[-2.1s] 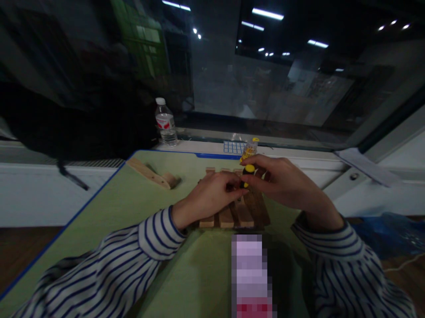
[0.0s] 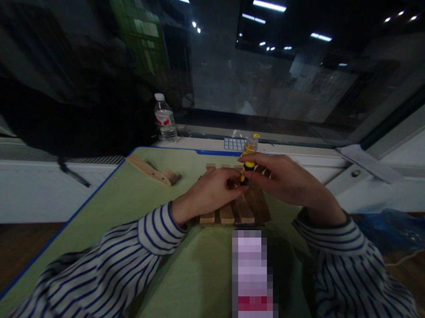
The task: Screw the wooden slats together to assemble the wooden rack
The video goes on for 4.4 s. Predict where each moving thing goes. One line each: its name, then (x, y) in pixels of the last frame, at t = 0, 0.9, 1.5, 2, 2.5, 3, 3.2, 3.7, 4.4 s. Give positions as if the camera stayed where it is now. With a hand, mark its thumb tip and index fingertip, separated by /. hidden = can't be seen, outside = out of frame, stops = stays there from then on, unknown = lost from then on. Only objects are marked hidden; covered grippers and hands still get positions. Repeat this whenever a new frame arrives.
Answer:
right hand: (247, 175)/(238, 162) (247, 177)/(237, 165) (245, 173)/(247, 169) (248, 179)/(237, 162) (244, 175)/(245, 169) (250, 179)/(240, 159) (252, 178)/(240, 163) (247, 175)/(244, 166) (249, 178)/(236, 164)

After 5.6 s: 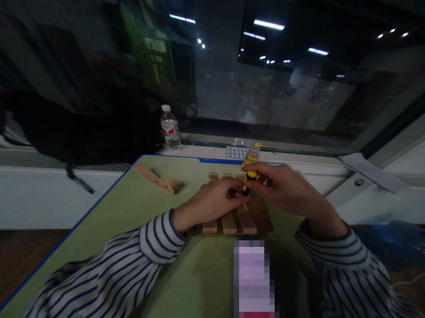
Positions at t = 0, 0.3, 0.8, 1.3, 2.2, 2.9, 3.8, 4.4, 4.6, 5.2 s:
left hand: (247, 198)/(247, 195) (247, 198)/(248, 193) (245, 199)/(247, 191) (242, 198)/(241, 197) (247, 245)/(263, 247) (233, 242)/(253, 236) (236, 201)/(236, 200) (244, 201)/(246, 201) (245, 203)/(249, 198) (245, 203)/(246, 202)
right hand: (248, 182)/(241, 171) (248, 183)/(241, 171) (243, 184)/(240, 169) (248, 186)/(242, 173) (247, 187)/(239, 176) (246, 187)/(238, 175) (243, 187)/(237, 178) (245, 186)/(241, 179) (244, 186)/(243, 180) (249, 187)/(239, 177)

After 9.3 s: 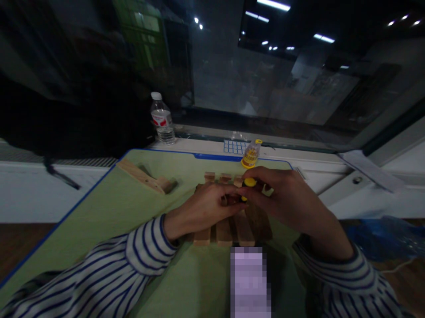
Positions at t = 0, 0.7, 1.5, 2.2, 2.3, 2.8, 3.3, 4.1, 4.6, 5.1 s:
right hand: (242, 191)/(243, 186) (243, 195)/(235, 186) (245, 191)/(242, 184) (246, 195)/(237, 185) (246, 195)/(236, 185) (244, 193)/(237, 185) (246, 198)/(234, 186) (244, 194)/(239, 183) (249, 197)/(237, 186) (246, 194)/(245, 187)

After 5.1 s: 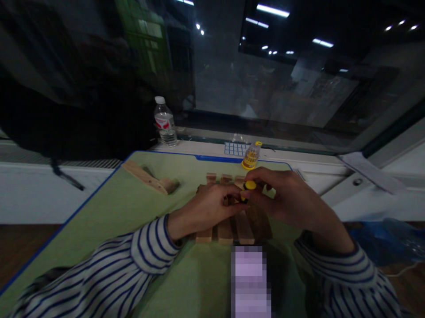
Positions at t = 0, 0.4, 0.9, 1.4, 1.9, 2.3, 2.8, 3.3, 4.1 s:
left hand: (246, 206)/(248, 202) (241, 208)/(243, 209) (246, 207)/(246, 201) (243, 206)/(246, 206) (243, 207)/(247, 202) (244, 206)/(246, 201) (242, 207)/(249, 205) (247, 207)/(248, 202) (244, 207)/(250, 201)
right hand: (246, 194)/(246, 188) (248, 201)/(236, 181) (247, 196)/(240, 185) (244, 196)/(240, 182) (247, 196)/(237, 184) (246, 192)/(240, 186) (247, 198)/(234, 185) (246, 193)/(239, 187) (247, 193)/(239, 179)

